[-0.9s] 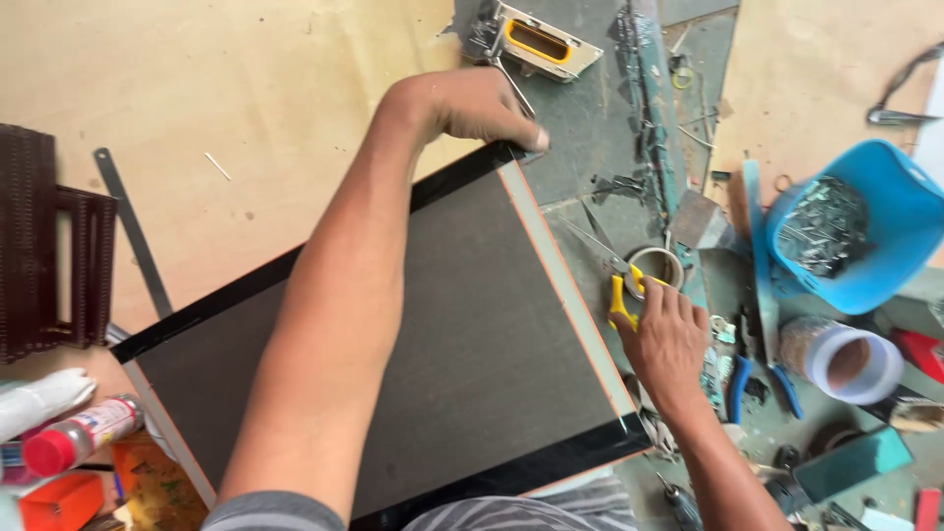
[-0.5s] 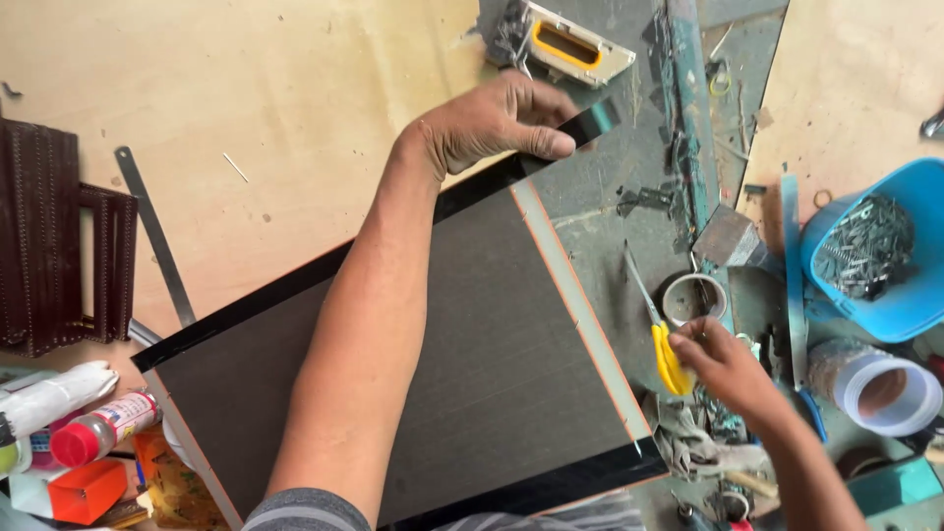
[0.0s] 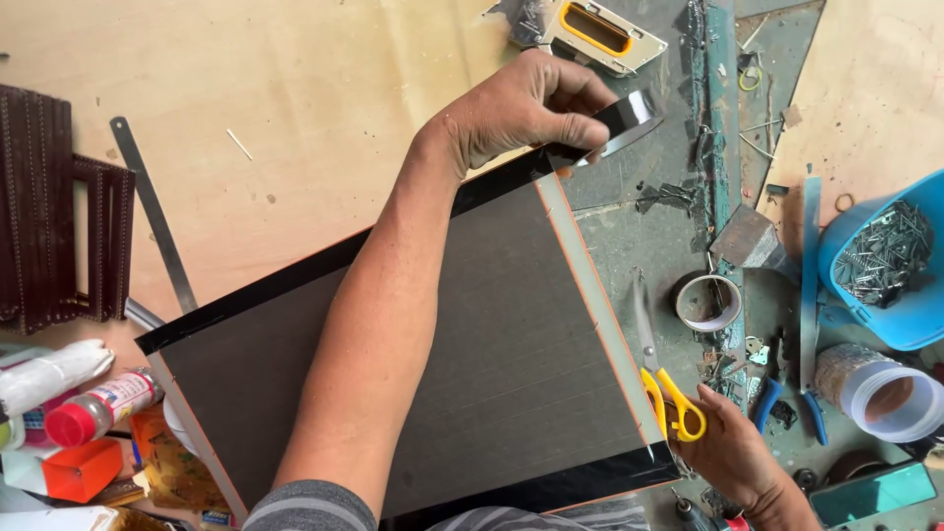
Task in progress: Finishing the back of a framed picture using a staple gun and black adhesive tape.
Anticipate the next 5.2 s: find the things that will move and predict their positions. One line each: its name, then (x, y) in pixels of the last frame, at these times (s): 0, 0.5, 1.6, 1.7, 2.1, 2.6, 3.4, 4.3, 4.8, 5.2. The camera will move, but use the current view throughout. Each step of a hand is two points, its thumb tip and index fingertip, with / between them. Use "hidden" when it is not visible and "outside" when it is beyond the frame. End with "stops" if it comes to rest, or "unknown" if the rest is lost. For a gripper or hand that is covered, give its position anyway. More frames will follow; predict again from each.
yellow-handled scissors: (656, 372) (653, 406) (550, 281) (554, 279) (561, 298) (374, 525) stops
roll of black adhesive tape: (617, 124) (622, 118) (611, 131) (612, 122) (535, 4) (335, 287) (359, 442) hidden hidden hidden
left hand: (607, 143)/(618, 116) (598, 127)/(620, 107) (591, 144)/(612, 116) (592, 136)/(610, 106) (518, 20)/outside (297, 357)/(323, 324) (349, 496)/(341, 474) (133, 403)/(133, 409) (135, 381)/(144, 388) (127, 379)/(122, 392)
right hand: (705, 387)/(662, 394) (676, 404)/(645, 405) (605, 340)/(600, 317) (609, 340)/(603, 319) (612, 319)/(611, 299) (515, 227)/(518, 168) (392, 487)/(383, 444) unknown

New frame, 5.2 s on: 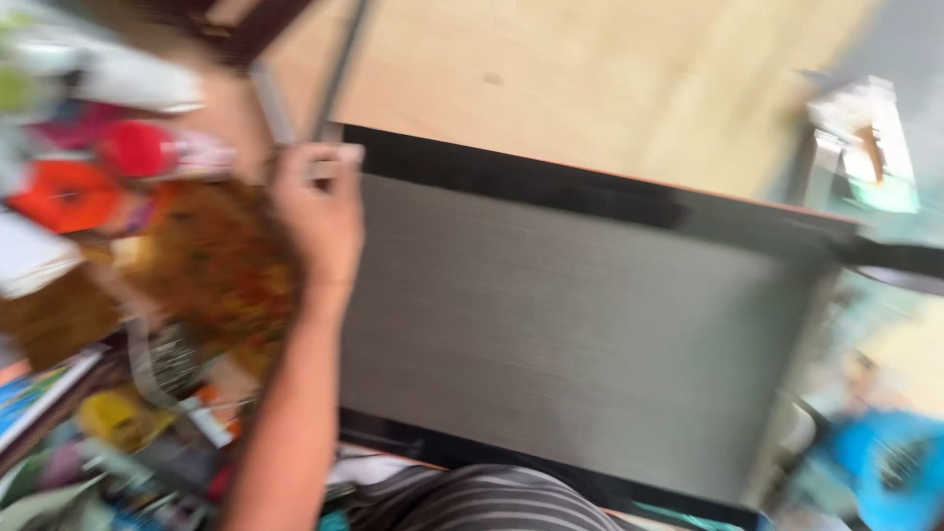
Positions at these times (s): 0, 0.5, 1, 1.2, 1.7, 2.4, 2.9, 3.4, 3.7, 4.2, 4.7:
roll of black adhesive tape: hidden (933, 293) (932, 295) (931, 294) hidden hidden (861, 249) (861, 249) (861, 249) (846, 244) (927, 280)
left hand: (352, 147)/(337, 155) (366, 149)/(353, 155) (365, 148)/(353, 155) (368, 148)/(358, 154) (353, 134)/(337, 126) (291, 100)/(344, 124) (357, 119)/(353, 117) (362, 128)/(352, 117) (467, 94)/(451, 39) outside/(914, 235) outside

